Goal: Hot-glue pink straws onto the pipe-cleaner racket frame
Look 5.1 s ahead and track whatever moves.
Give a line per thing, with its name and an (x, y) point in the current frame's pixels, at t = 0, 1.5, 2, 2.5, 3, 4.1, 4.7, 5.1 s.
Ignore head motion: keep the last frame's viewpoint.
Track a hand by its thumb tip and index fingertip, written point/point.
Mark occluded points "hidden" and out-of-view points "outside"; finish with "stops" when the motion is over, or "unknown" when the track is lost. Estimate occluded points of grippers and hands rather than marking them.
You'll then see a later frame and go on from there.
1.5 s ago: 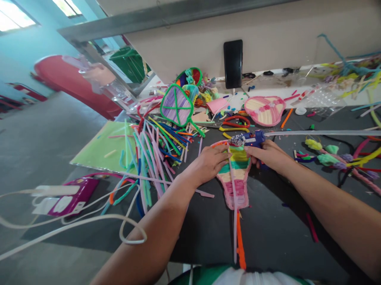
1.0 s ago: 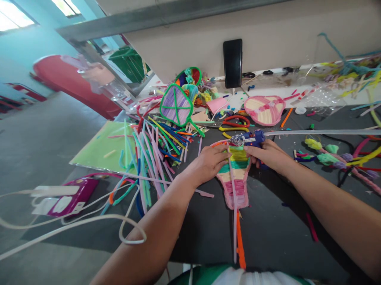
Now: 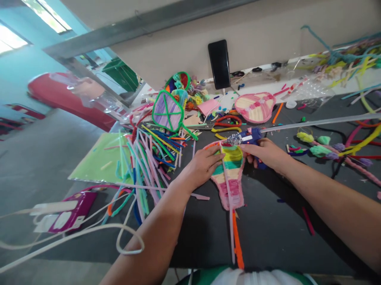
left hand: (222, 162)/(228, 156) (222, 162)/(225, 156) (222, 162)/(225, 156) (222, 162)/(226, 156) (220, 164)/(226, 155) (219, 169)/(228, 158) stops
right hand: (240, 146)/(245, 157) (238, 152)/(247, 162) (240, 150)/(249, 160) (239, 149)/(248, 160) (240, 148)/(247, 159) (239, 151)/(247, 161) (239, 152)/(250, 162) (240, 153)/(252, 164)

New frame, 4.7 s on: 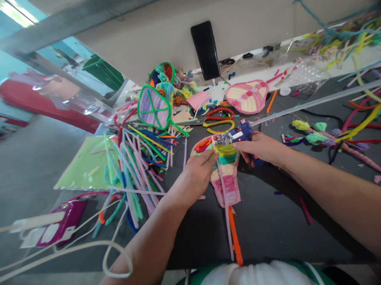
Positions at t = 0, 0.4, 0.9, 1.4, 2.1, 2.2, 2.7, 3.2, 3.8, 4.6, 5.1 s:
blue hot glue gun: (241, 134) (241, 135) (243, 135) (243, 135) (243, 136) (243, 136) (245, 133) (251, 125) stops
left hand: (214, 167)/(221, 154) (214, 167)/(221, 154) (214, 167)/(222, 153) (215, 167)/(221, 154) (215, 166)/(220, 155) (214, 166)/(218, 155) (207, 157)/(210, 148) (210, 156)/(213, 147) (212, 156)/(214, 146) (213, 158)/(216, 148) (215, 160)/(217, 152)
right hand: (232, 146)/(244, 156) (234, 147)/(247, 158) (233, 148)/(244, 157) (233, 148)/(242, 156) (232, 152)/(245, 156) (232, 152)/(246, 156) (235, 147)/(248, 155) (240, 136)/(248, 146) stops

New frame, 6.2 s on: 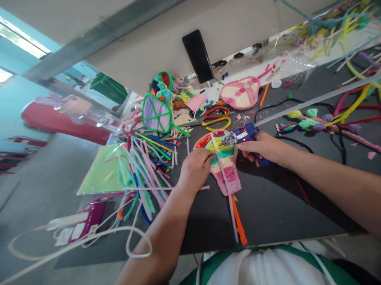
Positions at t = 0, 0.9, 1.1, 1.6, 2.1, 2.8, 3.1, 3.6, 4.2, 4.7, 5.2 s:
right hand: (236, 147)/(246, 154) (234, 147)/(244, 154) (233, 147)/(244, 155) (234, 149)/(246, 158) (238, 152)/(249, 159) (233, 149)/(239, 154) (233, 146)/(238, 152) (232, 146)/(238, 152) (235, 149)/(243, 156) (236, 151)/(246, 160) (235, 151)/(248, 159)

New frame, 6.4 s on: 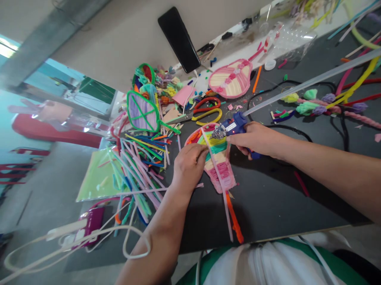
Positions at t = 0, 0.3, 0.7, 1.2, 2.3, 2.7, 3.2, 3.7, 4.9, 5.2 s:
right hand: (227, 142)/(240, 148) (228, 141)/(240, 148) (230, 136)/(237, 147) (232, 143)/(240, 152) (230, 144)/(238, 152) (229, 144)/(239, 151) (229, 147)/(241, 153) (231, 149)/(244, 155) (230, 146)/(239, 153) (229, 146)/(237, 153)

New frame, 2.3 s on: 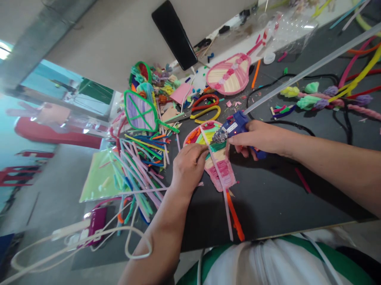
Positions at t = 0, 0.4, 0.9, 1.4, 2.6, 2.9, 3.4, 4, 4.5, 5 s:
right hand: (229, 142)/(238, 150) (228, 142)/(238, 149) (228, 145)/(241, 151) (230, 146)/(244, 152) (229, 144)/(239, 151) (228, 143)/(236, 150) (229, 143)/(240, 151) (231, 148)/(244, 153) (232, 151)/(247, 154) (234, 141)/(248, 149)

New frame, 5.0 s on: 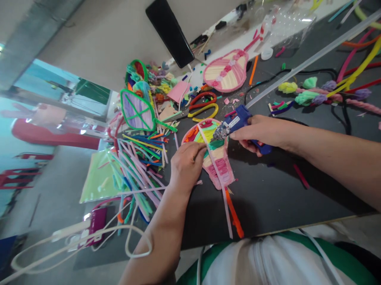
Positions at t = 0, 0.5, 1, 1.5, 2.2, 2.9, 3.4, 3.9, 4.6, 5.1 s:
blue hot glue gun: (237, 120) (239, 116) (239, 116) (239, 120) (250, 117) (249, 130) (242, 134) (240, 135) (239, 137) (239, 138)
right hand: (231, 139)/(246, 146) (231, 133)/(245, 143) (232, 132)/(244, 142) (232, 138)/(246, 146) (239, 132)/(253, 147) (242, 150)/(252, 158) (235, 153)/(243, 160) (233, 153)/(241, 160) (231, 155)/(244, 163) (231, 156)/(246, 164)

